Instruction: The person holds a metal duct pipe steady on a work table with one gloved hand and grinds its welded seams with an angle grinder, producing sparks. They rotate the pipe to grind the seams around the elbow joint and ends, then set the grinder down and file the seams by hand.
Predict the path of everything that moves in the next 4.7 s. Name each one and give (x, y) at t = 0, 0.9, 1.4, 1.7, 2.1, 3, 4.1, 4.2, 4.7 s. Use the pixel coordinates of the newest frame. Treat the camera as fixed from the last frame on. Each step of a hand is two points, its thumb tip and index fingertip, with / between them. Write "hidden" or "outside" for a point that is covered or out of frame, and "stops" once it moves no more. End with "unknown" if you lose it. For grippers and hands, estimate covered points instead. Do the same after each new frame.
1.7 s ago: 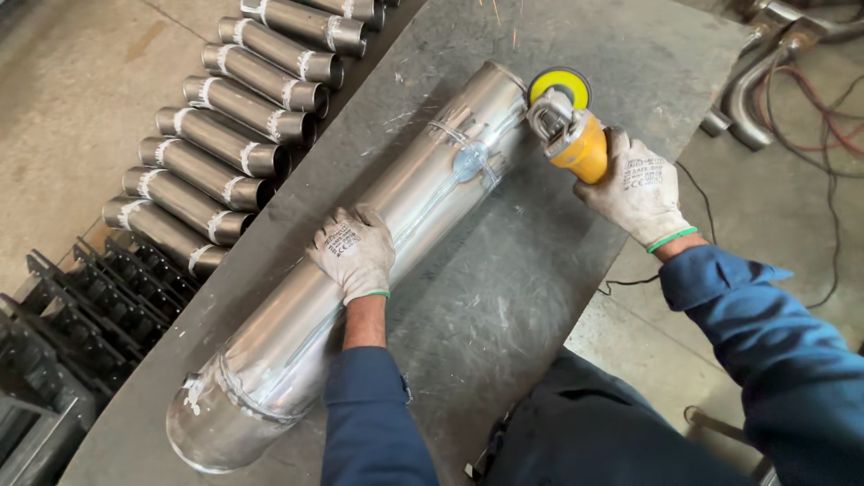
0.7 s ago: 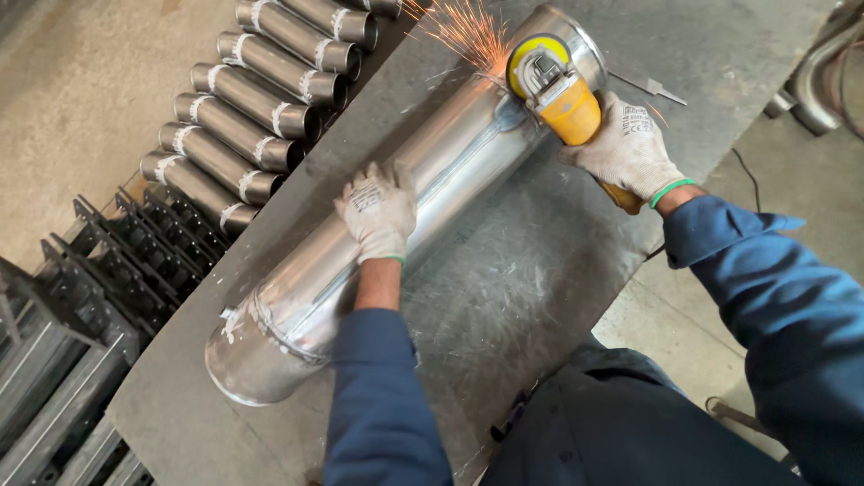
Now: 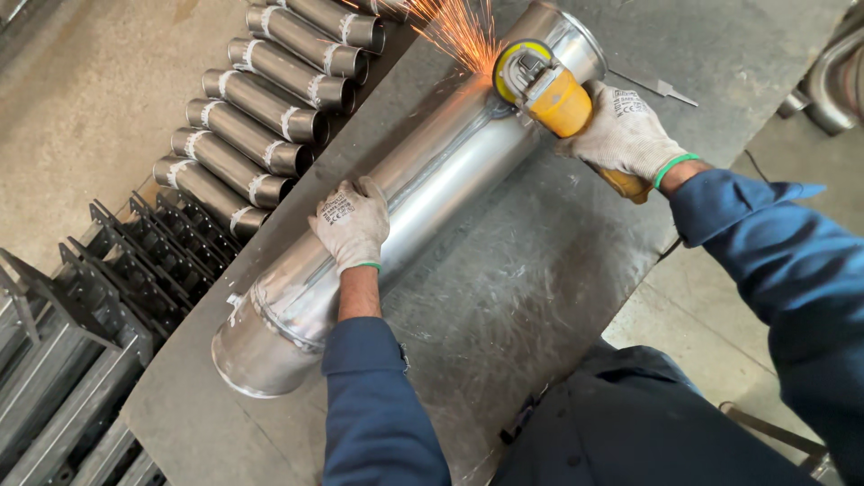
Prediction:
yellow angle grinder: (560, 104) (557, 94) (555, 90) (553, 88) (555, 84) (595, 92) (567, 103) (566, 101) (561, 99)
right hand: (554, 149)/(579, 103) (559, 141)/(580, 95) (557, 134)/(577, 86) (556, 132)/(574, 88) (557, 129)/(581, 84) (587, 138)/(623, 82) (561, 150)/(583, 106) (562, 148)/(588, 103) (558, 145)/(581, 98)

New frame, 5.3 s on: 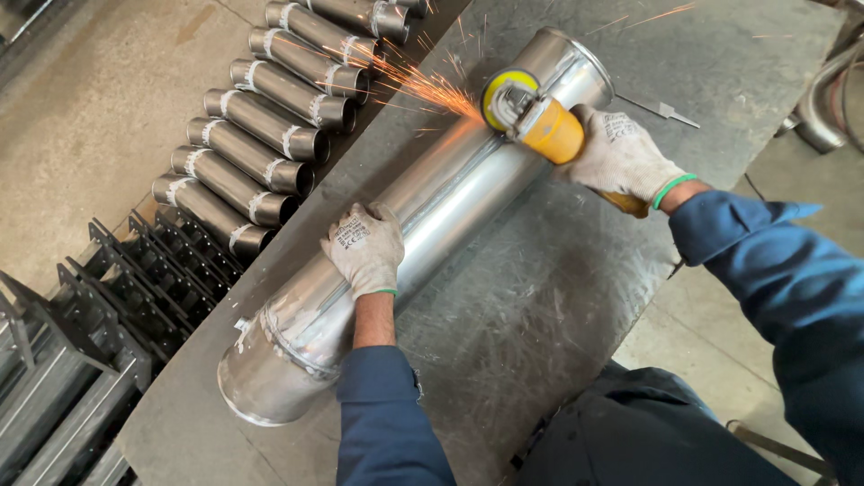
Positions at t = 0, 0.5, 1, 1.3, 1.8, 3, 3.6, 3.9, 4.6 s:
large bent steel duct pipe: (405, 227) (406, 224) (409, 229) (411, 230) (412, 235) (412, 248) (411, 246) (410, 247) (419, 235)
yellow angle grinder: (552, 131) (602, 141) (580, 132) (560, 109) (579, 105) (527, 83) (587, 130) (564, 125) (542, 90)
left hand: (376, 213)/(365, 215) (377, 211)/(366, 216) (383, 216)/(368, 215) (387, 218)/(370, 215) (387, 219)/(370, 215) (396, 239)/(369, 226) (388, 236)/(369, 230) (387, 238)/(363, 227) (401, 235)/(376, 226)
right hand: (555, 172)/(575, 121) (595, 188)/(627, 141) (575, 181)/(602, 132) (563, 158)/(591, 108) (579, 152)/(611, 111) (540, 121)/(546, 71) (589, 178)/(615, 130) (567, 173)/(592, 122) (548, 130)/(574, 80)

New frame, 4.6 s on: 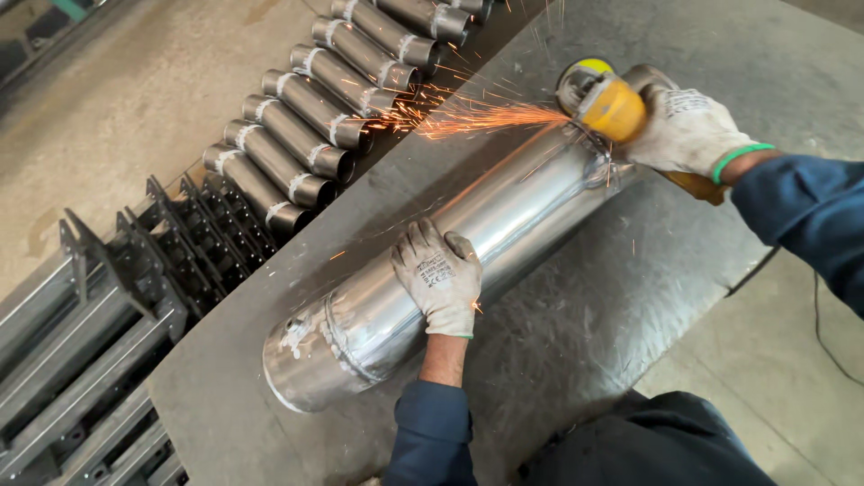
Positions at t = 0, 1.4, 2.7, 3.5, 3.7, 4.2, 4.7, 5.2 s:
large bent steel duct pipe: (466, 238) (464, 218) (451, 232) (475, 161) (481, 161) (459, 182) (525, 219) (549, 229)
yellow angle grinder: (614, 111) (575, 167) outside outside outside hidden hidden hidden
left hand: (448, 235)/(424, 222) (308, 260)/(315, 258) (277, 375)/(274, 398) (483, 133)/(445, 131) (562, 66)/(518, 38) outside (774, 118)/(765, 96) (721, 203)/(696, 151)
right hand: (614, 152)/(649, 105) (567, 214)/(591, 168) outside outside outside outside outside outside

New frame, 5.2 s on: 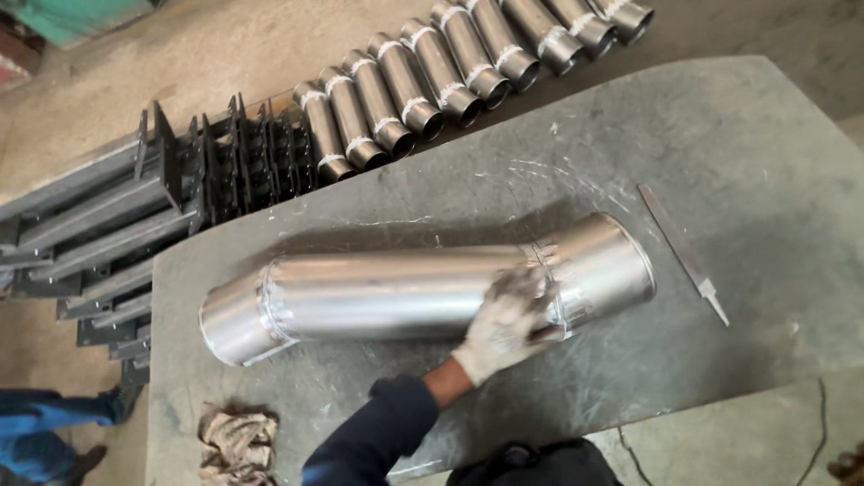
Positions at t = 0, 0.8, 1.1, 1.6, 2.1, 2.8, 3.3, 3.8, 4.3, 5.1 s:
large bent steel duct pipe: (416, 293) (417, 246) (416, 247) (415, 252) (411, 252) (398, 253) (380, 257) (380, 254) (387, 254) (392, 258)
yellow angle grinder: hidden (633, 270) (611, 225) (605, 221) (601, 228) (575, 280) (540, 261) (534, 223) (557, 212) (571, 242)
left hand: (556, 338)/(554, 289) (425, 229)/(415, 201) (421, 232)/(416, 205) (418, 231)/(414, 203) (416, 230)/(413, 203) (409, 232)/(404, 207) (399, 239)/(393, 211) (400, 241)/(393, 212) (402, 239)/(396, 210) (405, 238)/(401, 212)
right hand: (803, 410)/(811, 395) (609, 311)/(639, 266) (600, 271)/(627, 208) (595, 270)/(614, 213) (592, 273)/(613, 220) (555, 323)/(601, 296) (516, 305)/(571, 275) (516, 268)/(566, 229) (533, 253)/(578, 224) (547, 290)/(591, 261)

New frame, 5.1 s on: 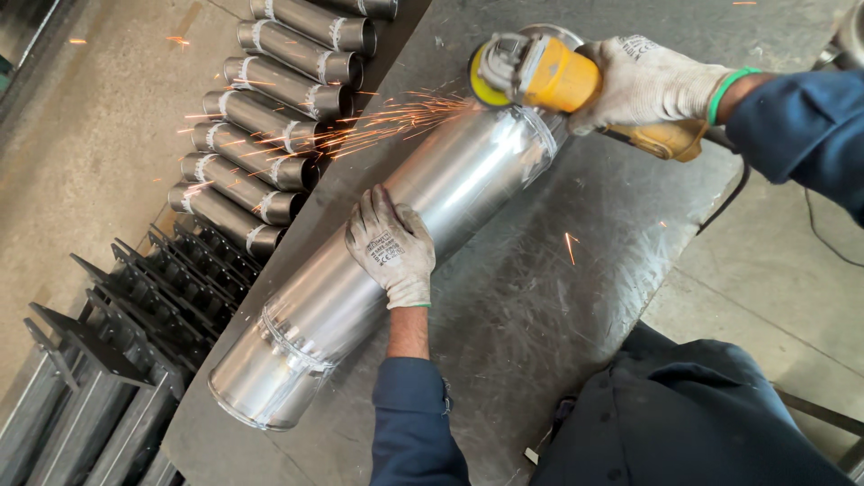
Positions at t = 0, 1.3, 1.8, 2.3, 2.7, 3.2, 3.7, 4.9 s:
large bent steel duct pipe: (402, 236) (400, 216) (393, 223) (414, 217) (412, 222) (425, 204) (424, 227) (407, 233)
yellow angle grinder: (562, 77) (569, 89) (607, 76) (747, 209) (753, 179) (761, 141) (689, 143) (576, 103)
left hand: (400, 208)/(376, 188) (380, 182)/(366, 169) (387, 183)/(371, 170) (435, 177)/(420, 176) (437, 220)/(403, 192) (267, 398)/(279, 409) (296, 443)/(292, 445) (282, 424)/(282, 436)
right hand: (576, 137)/(590, 84) (586, 135)/(580, 79) (610, 127)/(614, 56) (673, 174)/(662, 156) unknown

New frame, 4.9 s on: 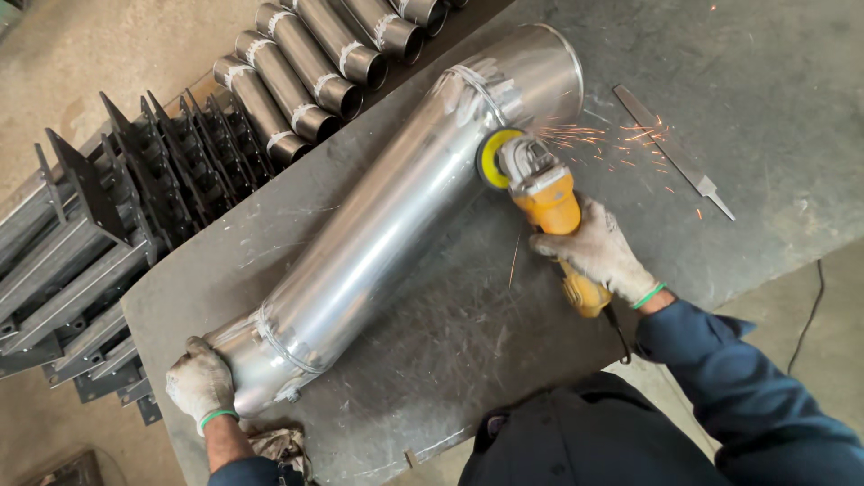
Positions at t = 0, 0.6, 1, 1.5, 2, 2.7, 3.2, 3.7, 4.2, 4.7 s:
large bent steel duct pipe: (385, 223) (388, 220) (386, 220) (385, 224) (398, 210) (458, 185) (470, 218) (438, 261) (435, 253) (430, 256)
yellow angle grinder: (549, 205) (570, 203) (539, 188) (524, 161) (546, 211) (455, 343) (433, 362) (387, 339) (352, 289) (360, 311)
left hand: (203, 344)/(201, 353) (189, 336)/(201, 354) (190, 338)/(205, 353) (197, 343)/(206, 353) (208, 348)/(223, 349) (325, 337)/(315, 331) (347, 363)/(336, 352) (363, 385)/(356, 376) (365, 387)/(356, 380) (353, 376)/(350, 373)
right hand: (536, 242)/(546, 213) (551, 241)/(584, 202) (526, 227)/(564, 176) (512, 203)/(552, 151) (523, 250)/(536, 214) (453, 382)/(461, 327) (435, 400)/(450, 342) (392, 385)/(419, 330) (367, 331)/(383, 266) (367, 364)/(391, 301)

